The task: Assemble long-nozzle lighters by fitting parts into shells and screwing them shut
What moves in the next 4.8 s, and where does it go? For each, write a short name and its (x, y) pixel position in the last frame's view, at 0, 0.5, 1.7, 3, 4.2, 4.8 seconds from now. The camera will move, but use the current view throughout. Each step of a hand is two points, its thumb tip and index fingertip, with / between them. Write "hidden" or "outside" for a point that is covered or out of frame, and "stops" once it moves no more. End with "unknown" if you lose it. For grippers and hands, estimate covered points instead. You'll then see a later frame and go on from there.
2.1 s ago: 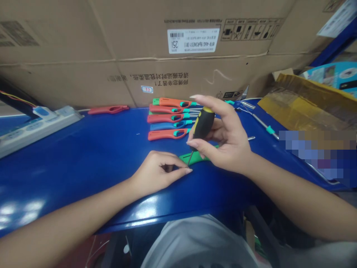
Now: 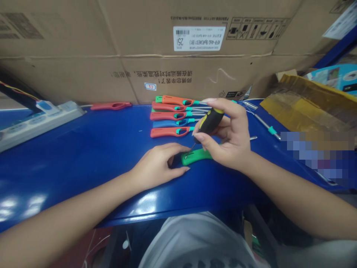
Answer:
black and yellow screwdriver: (208, 127) (205, 131) (188, 128) (194, 131) stops
left hand: (187, 168)/(190, 152) (187, 166)/(191, 152) (188, 167)/(187, 159) stops
right hand: (196, 141)/(206, 103) (193, 146)/(203, 110) (185, 134)/(170, 114) (199, 132)/(178, 116) (199, 134)/(183, 116) (203, 129)/(181, 111)

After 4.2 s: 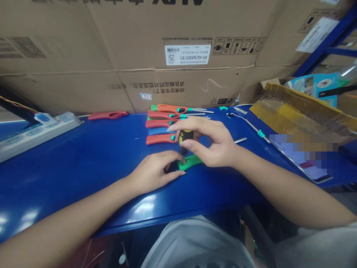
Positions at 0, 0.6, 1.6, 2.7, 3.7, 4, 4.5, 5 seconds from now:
black and yellow screwdriver: (185, 139) (184, 139) (184, 138) (183, 144) (185, 142) (185, 139) (185, 133) (236, 105)
left hand: (183, 173)/(183, 164) (183, 173)/(183, 163) (183, 172)/(183, 163) (183, 173)/(182, 164) (183, 171)/(182, 163) (183, 171)/(179, 164) (181, 172)/(182, 161) (181, 167)/(184, 157)
right hand: (187, 142)/(173, 127) (191, 138)/(171, 123) (190, 134)/(170, 124) (186, 141)/(169, 131) (184, 142)/(168, 132) (178, 145)/(167, 138) (179, 139)/(176, 127) (230, 106)/(228, 106)

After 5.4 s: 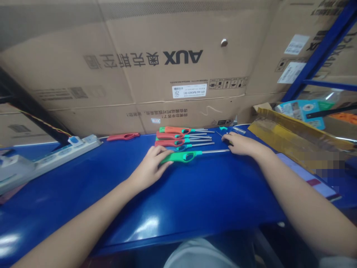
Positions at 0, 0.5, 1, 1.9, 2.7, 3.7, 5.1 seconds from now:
green long-nozzle lighter: (185, 156) (179, 150) stops
red lighter shell half: (123, 138) (123, 138) (123, 138) (123, 138) (123, 138) (123, 138) (190, 179)
red lighter shell half: (123, 136) (123, 136) (123, 136) (123, 136) (123, 136) (123, 136) (193, 176)
left hand: (172, 162)/(176, 153) (168, 153)/(168, 148) (170, 162)/(172, 149) (173, 160)/(174, 147) (172, 160)/(173, 146) (155, 145)/(155, 139) (194, 185)/(194, 178)
right hand: (230, 144)/(222, 142) (196, 162)/(186, 150) (189, 167)/(183, 151) (196, 152)/(188, 145) (194, 158)/(185, 149) (194, 160)/(185, 149) (198, 179)/(197, 178)

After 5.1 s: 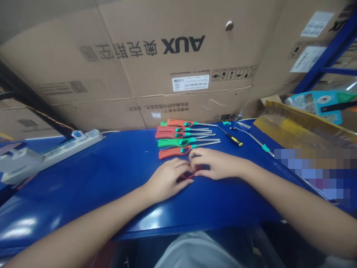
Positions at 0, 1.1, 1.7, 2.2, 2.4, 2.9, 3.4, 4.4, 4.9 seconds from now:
red lighter shell half: (189, 175) (183, 168) (185, 163) (187, 164) (186, 164) (185, 161) (180, 158) stops
red lighter shell half: (191, 171) (201, 142) (193, 181) (190, 178) (188, 176) (187, 173) (188, 173) (179, 173) (180, 172)
metal nozzle with green collar and wires: (266, 149) (266, 149) (266, 149) (266, 149) (266, 149) (266, 149) (243, 130) (223, 156) (203, 156)
left hand: (193, 180)/(194, 174) (174, 174)/(186, 160) (182, 168)/(186, 163) (179, 178)/(189, 168) (175, 174)/(186, 167) (171, 171)/(182, 166) (184, 179)/(187, 168) (173, 180)/(173, 171) (180, 163)/(181, 156)
right hand: (197, 174)/(196, 174) (215, 138)/(219, 142) (204, 174)/(219, 169) (203, 169)/(200, 168) (201, 169)/(200, 169) (197, 164)/(196, 163) (246, 136)/(250, 131) (209, 148)/(214, 147) (202, 160)/(204, 159)

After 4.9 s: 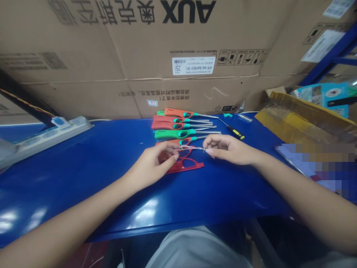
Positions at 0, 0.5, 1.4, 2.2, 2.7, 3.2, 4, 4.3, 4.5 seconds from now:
metal nozzle with green collar and wires: (206, 150) (209, 149) (200, 164) (197, 167) (196, 167) (197, 164) (198, 158) (206, 145) (206, 147)
left hand: (180, 156)/(180, 149) (179, 146)/(181, 148) (189, 165)/(191, 162) (190, 173)/(190, 171) (191, 173)/(190, 171) (190, 172)/(193, 169) (185, 151)/(190, 160) (179, 144)/(188, 159) (182, 151)/(184, 160)
right hand: (205, 153)/(206, 152) (207, 154)/(199, 149) (202, 164)/(193, 163) (202, 165)/(194, 162) (201, 165)/(194, 162) (200, 165)/(195, 160) (203, 161)/(193, 154) (208, 149)/(203, 145) (208, 150)/(203, 149)

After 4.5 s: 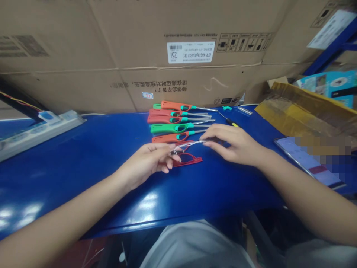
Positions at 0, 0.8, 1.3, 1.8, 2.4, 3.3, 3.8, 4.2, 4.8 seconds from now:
metal nozzle with green collar and wires: (204, 141) (202, 157) (202, 159) (200, 160) (203, 159) (200, 159) stops
left hand: (179, 146)/(181, 154) (179, 158)/(183, 156) (178, 159)/(182, 157) (177, 158)/(182, 156) (177, 158)/(181, 156) (172, 159)/(177, 160) (169, 161)/(172, 163) (168, 164)/(172, 163) (171, 165)/(175, 166)
right hand: (206, 144)/(202, 143) (205, 157)/(200, 158) (204, 158)/(204, 162) (209, 161)/(208, 164) (197, 163)/(197, 159) (193, 161)/(192, 161) (193, 160)/(193, 160) (194, 160)/(194, 159) (192, 162)/(189, 162)

